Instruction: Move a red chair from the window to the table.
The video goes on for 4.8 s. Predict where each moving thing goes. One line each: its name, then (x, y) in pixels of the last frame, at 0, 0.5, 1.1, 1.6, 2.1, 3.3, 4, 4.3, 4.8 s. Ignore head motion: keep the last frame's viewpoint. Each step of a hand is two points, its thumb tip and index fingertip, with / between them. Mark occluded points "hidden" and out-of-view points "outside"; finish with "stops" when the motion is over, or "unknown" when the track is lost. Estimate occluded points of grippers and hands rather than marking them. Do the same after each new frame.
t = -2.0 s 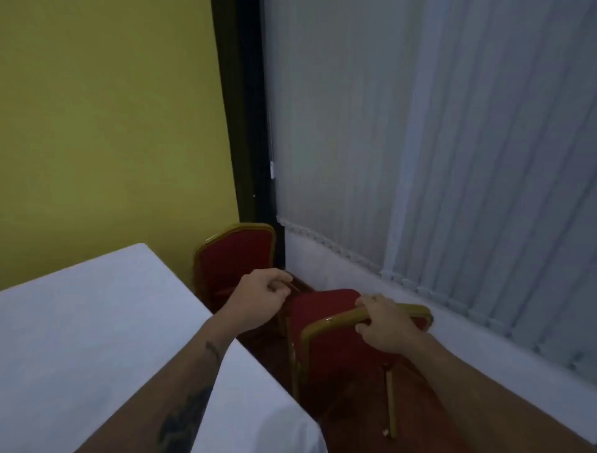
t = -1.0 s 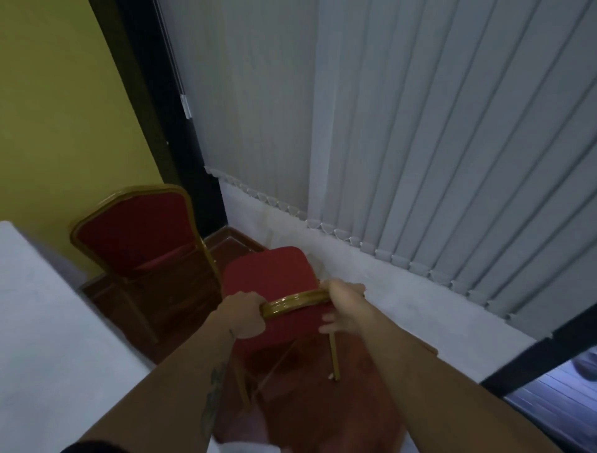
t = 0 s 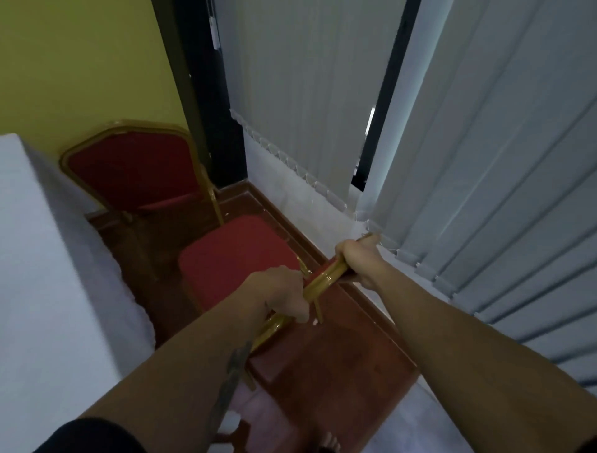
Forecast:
red chair with gold frame: (261, 276) (259, 271) (256, 277) (283, 269) (249, 281) (196, 242) (172, 316) stops
left hand: (305, 316)/(293, 306) (318, 304)/(307, 289) (311, 304)/(296, 305) (339, 266)/(326, 272) (307, 246)/(289, 255) (241, 222)/(224, 235) (179, 182)/(174, 189) (151, 135)/(153, 138) (135, 135)/(112, 120)
right hand: (339, 256)/(356, 236) (321, 252)/(338, 230) (316, 243)/(325, 223) (312, 215)/(304, 202) (274, 206)/(265, 197) (198, 191)/(185, 178) (177, 150)/(169, 137) (182, 127)/(165, 109) (164, 138)/(145, 129)

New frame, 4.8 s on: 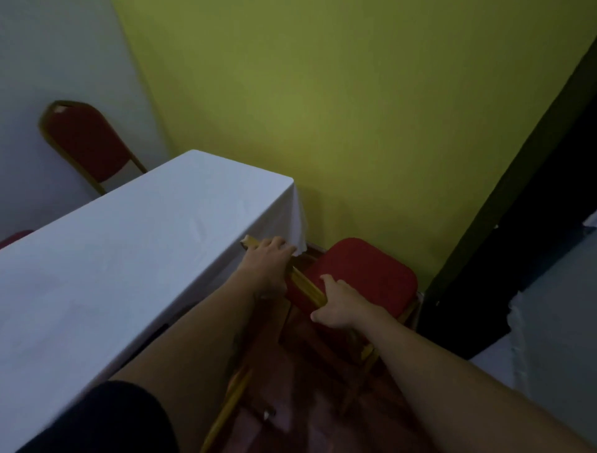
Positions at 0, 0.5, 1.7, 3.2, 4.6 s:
red chair with gold frame: (336, 285) (340, 296) (347, 309) (328, 308) (279, 297)
left hand: (288, 285)/(293, 249) (290, 277)/(286, 276) (313, 348)/(324, 337) (381, 361)/(378, 347) (329, 311)/(325, 303)
right hand: (313, 314)/(324, 275) (331, 318)/(318, 295) (402, 312)/(398, 321) (422, 296)/(430, 299) (344, 245)/(347, 250)

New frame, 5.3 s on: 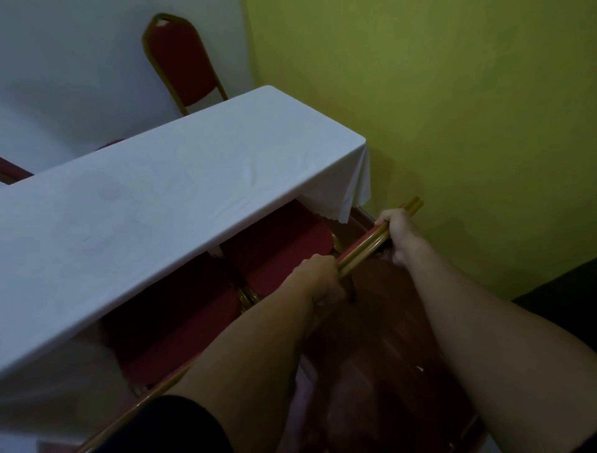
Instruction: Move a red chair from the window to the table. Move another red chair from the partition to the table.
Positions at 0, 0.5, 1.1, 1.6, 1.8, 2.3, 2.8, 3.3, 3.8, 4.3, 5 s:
red chair with gold frame: (182, 327) (182, 327) (117, 369) (103, 371) (103, 361) (77, 362) stops
red chair with gold frame: (298, 252) (303, 254) (275, 241) stops
red chair with gold frame: (14, 174) (14, 174) (14, 174) (14, 174) (14, 174) (14, 174) (14, 174) (14, 174) outside (37, 153) (32, 165)
left hand: (335, 289)/(336, 277) (297, 298)/(297, 293) outside/(138, 422) outside/(113, 409) outside/(94, 408) outside outside outside outside outside outside
right hand: (374, 224)/(375, 229) (323, 242)/(325, 251) (221, 333)/(228, 338) (169, 360)/(217, 327) (158, 349)/(218, 317) outside outside outside outside outside outside

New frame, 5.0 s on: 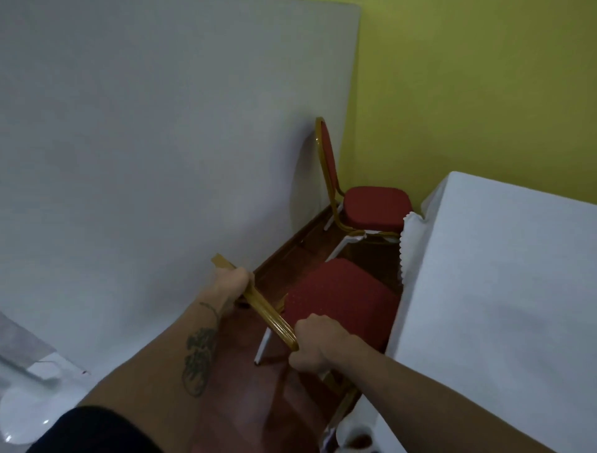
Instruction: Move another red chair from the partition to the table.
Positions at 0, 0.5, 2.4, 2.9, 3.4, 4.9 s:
red chair with gold frame: (317, 308) (329, 284) (344, 310) (350, 308) (355, 297) hidden
red chair with gold frame: (362, 203) (362, 203) (362, 203) (362, 203) (362, 203) (352, 179)
left hand: (252, 283)/(250, 280) (271, 227)/(269, 225) unknown
right hand: (297, 357)/(307, 349) (278, 285)/(290, 289) (291, 282)/(285, 280) (310, 289)/(304, 283) (321, 273)/(313, 282) (323, 143)/(329, 141)

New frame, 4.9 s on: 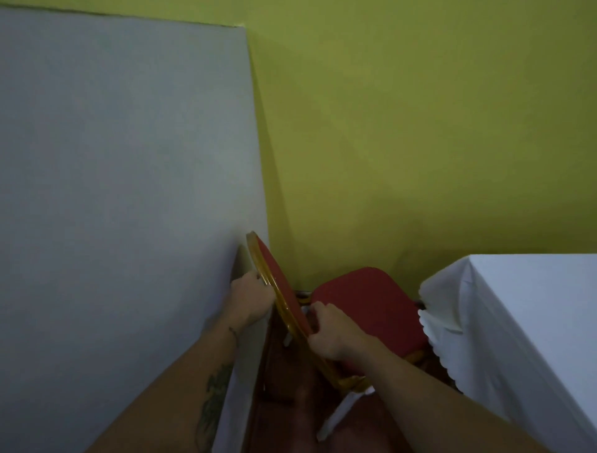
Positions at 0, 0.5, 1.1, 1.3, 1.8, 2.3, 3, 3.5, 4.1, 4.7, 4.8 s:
red chair with gold frame: (336, 313) (326, 307) (344, 346) (352, 368) (382, 385) (401, 375) (420, 382) (428, 419) (428, 426) (468, 403) (469, 397)
left hand: (273, 284)/(269, 284) (274, 270)/(260, 258) (273, 306)/(253, 287) (274, 331)/(256, 305) (309, 331)/(297, 302) (346, 317)/(320, 282) (379, 334)/(343, 297) (379, 378)/(347, 340) (371, 370)/(340, 328) (468, 368)/(422, 323) (470, 365)/(423, 319)
right hand: (308, 337)/(309, 311) (275, 322)/(293, 303) (274, 375)/(294, 349) (272, 411)/(294, 374) (295, 410)/(322, 377) (329, 387)/(360, 359) (365, 413)/(390, 383) outside/(401, 435) outside/(382, 433) outside/(471, 439) (458, 451)/(473, 436)

